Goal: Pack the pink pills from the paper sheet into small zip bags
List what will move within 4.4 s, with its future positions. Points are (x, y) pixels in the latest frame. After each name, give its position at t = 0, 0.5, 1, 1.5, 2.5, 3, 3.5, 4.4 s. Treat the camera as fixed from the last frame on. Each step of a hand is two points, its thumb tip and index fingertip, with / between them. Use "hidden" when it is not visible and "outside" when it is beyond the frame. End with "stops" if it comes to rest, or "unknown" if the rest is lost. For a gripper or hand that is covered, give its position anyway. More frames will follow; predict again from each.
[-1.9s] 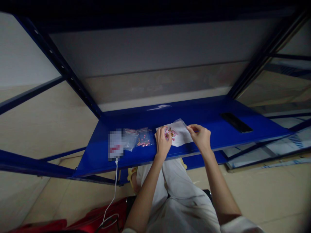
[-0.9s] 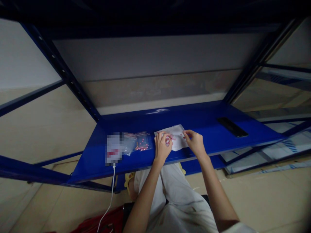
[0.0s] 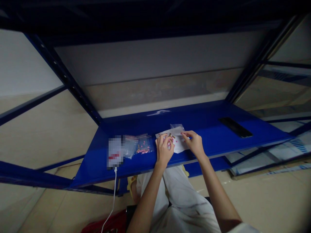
left hand: (170, 141)/(173, 140) (169, 141)/(172, 140) (169, 141)/(172, 140) (174, 133)/(176, 133) (175, 193)/(179, 181) (164, 190)/(166, 183) unknown

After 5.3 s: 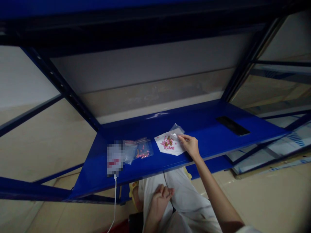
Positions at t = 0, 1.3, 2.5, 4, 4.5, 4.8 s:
small clear zip bag: (176, 131) (179, 132) (176, 130) (172, 138) (177, 131) (177, 131)
left hand: (165, 193)/(163, 193) (162, 194)/(164, 185) (163, 191)/(165, 183) (161, 197)/(166, 187) (159, 200)/(165, 190) (162, 198)/(167, 188)

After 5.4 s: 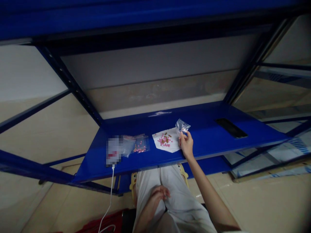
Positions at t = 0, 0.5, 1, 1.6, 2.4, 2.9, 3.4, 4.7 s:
small clear zip bag: (182, 126) (180, 127) (183, 126) (181, 136) (156, 171) (152, 157) (155, 157) (127, 145)
left hand: (164, 194)/(165, 195) (158, 198)/(158, 183) (157, 197)/(159, 183) (161, 192)/(161, 193) (152, 170)/(152, 167) (150, 149)/(150, 154) (154, 147)/(153, 150) (126, 138)/(126, 139)
right hand: (181, 133)/(181, 130) (181, 133)/(181, 129) (183, 133)/(187, 127) (179, 143)/(176, 138) (159, 168)/(157, 166) (156, 149)/(153, 151) (158, 146)/(158, 150) (156, 149)/(154, 147)

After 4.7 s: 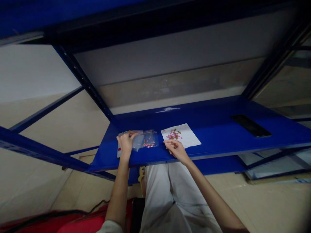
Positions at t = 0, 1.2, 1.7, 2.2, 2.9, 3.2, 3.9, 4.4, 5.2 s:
small clear zip bag: (150, 138) (150, 138) (150, 138) (150, 138) (149, 136) (154, 132) (158, 171) (155, 168) (164, 161)
right hand: (166, 144)/(164, 143) (167, 142)/(164, 143) (163, 143)/(161, 144) (157, 145)/(155, 144) (150, 139)/(152, 134) (158, 133)/(157, 134) (161, 178)/(161, 172) (163, 172)/(161, 172) (169, 165)/(168, 168)

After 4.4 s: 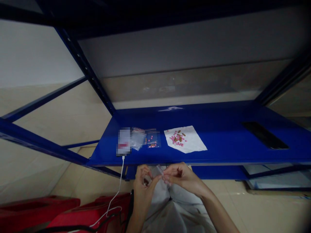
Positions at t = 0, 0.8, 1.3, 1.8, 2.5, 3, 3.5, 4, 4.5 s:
small clear zip bag: (156, 172) (167, 166) (173, 166) (173, 168) (189, 166) (186, 142) (187, 135) stops
left hand: (158, 174)/(153, 173) (166, 169)/(172, 173) (170, 170)/(174, 172) (177, 179)/(178, 184) (180, 170)/(181, 180) (179, 144)/(178, 147) (181, 138)/(179, 133) (181, 136)/(176, 130) (180, 139)/(177, 131)
right hand: (165, 178)/(162, 177) (172, 172)/(171, 174) (181, 170)/(179, 170) (184, 175)/(178, 170) (191, 169)/(188, 163) (194, 144)/(192, 139) (194, 137)/(192, 133) (194, 137)/(191, 135) (196, 137)/(193, 138)

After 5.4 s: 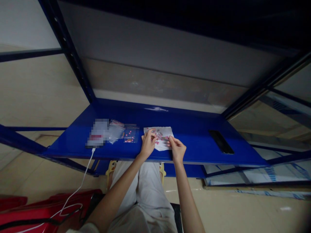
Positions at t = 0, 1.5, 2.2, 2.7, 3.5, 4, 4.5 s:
left hand: (156, 138)/(155, 130) (155, 137)/(158, 137) stops
right hand: (170, 138)/(169, 137) (170, 137)/(169, 136) (172, 131)/(171, 131) (168, 135)/(169, 136) (171, 134)/(171, 134) (166, 137)/(167, 137) (168, 133)/(168, 137)

